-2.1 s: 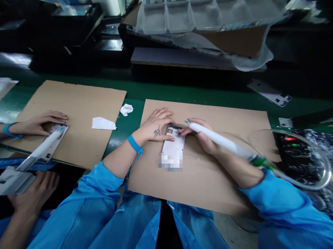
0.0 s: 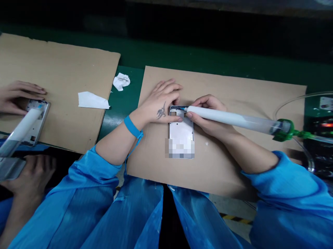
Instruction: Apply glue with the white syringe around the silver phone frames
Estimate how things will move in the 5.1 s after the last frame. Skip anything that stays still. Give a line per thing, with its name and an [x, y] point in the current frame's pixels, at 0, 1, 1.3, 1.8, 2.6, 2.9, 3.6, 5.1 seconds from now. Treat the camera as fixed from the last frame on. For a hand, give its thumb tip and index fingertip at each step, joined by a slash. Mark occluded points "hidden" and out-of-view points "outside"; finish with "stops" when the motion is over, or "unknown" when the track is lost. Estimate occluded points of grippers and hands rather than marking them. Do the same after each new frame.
white glue syringe: [237, 120] [234, 120] [236, 119] [239, 119] [243, 117] [244, 116] [243, 116] [254, 124]
silver phone frame: [181, 131] [180, 133] [181, 132] [181, 132] [181, 132] [181, 132] [181, 132] [181, 118]
left hand: [181, 123]/[175, 108] [181, 123]/[174, 108] [181, 123]/[175, 108] [181, 123]/[174, 107] [181, 123]/[174, 107] [181, 123]/[174, 108] [181, 124]/[174, 108] [179, 91]/[171, 85]
right hand: [182, 113]/[192, 107] [182, 113]/[191, 109] [182, 114]/[192, 109] [184, 114]/[193, 109] [187, 113]/[194, 109] [187, 112]/[196, 109] [187, 110]/[196, 108] [206, 105]/[208, 98]

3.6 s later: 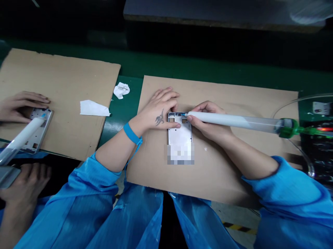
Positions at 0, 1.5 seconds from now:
white glue syringe: [239, 122] [251, 130]
silver phone frame: [180, 138] [180, 124]
left hand: [180, 130]/[173, 115] [177, 99]/[169, 93]
right hand: [185, 116]/[194, 114] [203, 112]/[205, 105]

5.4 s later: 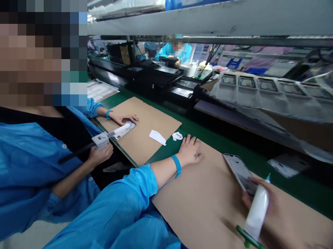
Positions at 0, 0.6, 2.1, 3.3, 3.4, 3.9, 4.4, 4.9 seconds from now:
white glue syringe: hidden [244, 219] [285, 201] [283, 199] [282, 199] [282, 199] [284, 199] [288, 201]
left hand: [203, 156]/[200, 142] [214, 168]/[220, 166] [223, 183]/[222, 170] stops

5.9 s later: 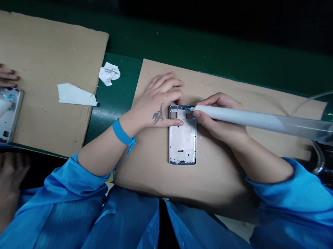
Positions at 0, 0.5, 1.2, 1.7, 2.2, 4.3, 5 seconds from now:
white glue syringe: [263, 122] [258, 122] [258, 120] [234, 137] hidden [129, 45] [208, 132]
silver phone frame: [183, 135] [182, 135] [182, 135] [183, 121] hidden outside outside
silver phone frame: [10, 116] [10, 116] [10, 116] [10, 116] [10, 116] [91, 13] [196, 111]
left hand: [184, 128]/[177, 108] [183, 128]/[178, 107] [183, 127]/[177, 108] [164, 90]/[166, 79] [175, 105]/[167, 76] [186, 110]/[192, 94] [173, 101]/[175, 99]
right hand: [189, 112]/[198, 110] [186, 112]/[195, 107] [188, 110]/[198, 107] [190, 119]/[192, 100] unknown

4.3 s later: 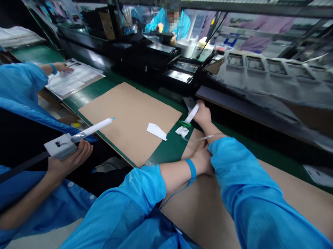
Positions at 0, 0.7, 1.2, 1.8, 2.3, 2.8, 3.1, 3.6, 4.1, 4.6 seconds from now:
white glue syringe: [192, 115] [249, 193] [242, 194] [279, 184] [298, 206] [300, 206] [297, 199] [290, 196] stops
silver phone frame: [189, 104] [248, 169] [230, 177] [224, 190] [218, 187] [215, 190] stops
left hand: [228, 166]/[232, 157] [220, 155]/[221, 154] [221, 168]/[223, 157] [219, 178]/[218, 163] [222, 177]/[219, 160] [226, 180]/[221, 162] [227, 182]/[219, 162] [229, 181]/[219, 161] [230, 181]/[220, 162] [227, 181]/[220, 162]
right hand: [189, 111]/[195, 103] [240, 176]/[244, 161] [224, 177]/[225, 163] [223, 169]/[221, 142] [237, 172]/[237, 166] [237, 166]/[237, 166] [234, 167]/[236, 168] [229, 166]/[233, 166] [228, 167]/[234, 167] [229, 166]/[235, 168]

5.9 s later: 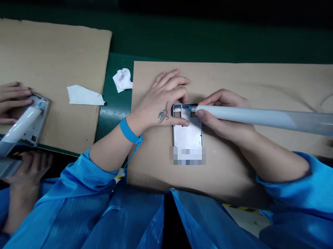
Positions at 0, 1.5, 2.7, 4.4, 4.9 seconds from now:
white glue syringe: [265, 118] [273, 113] [270, 114] hidden [149, 57]
silver phone frame: [187, 134] [185, 134] [185, 134] outside outside
left hand: [189, 129]/[180, 107] [187, 127]/[180, 106] [188, 127]/[181, 107] [166, 83]/[168, 68] [175, 93]/[170, 75]

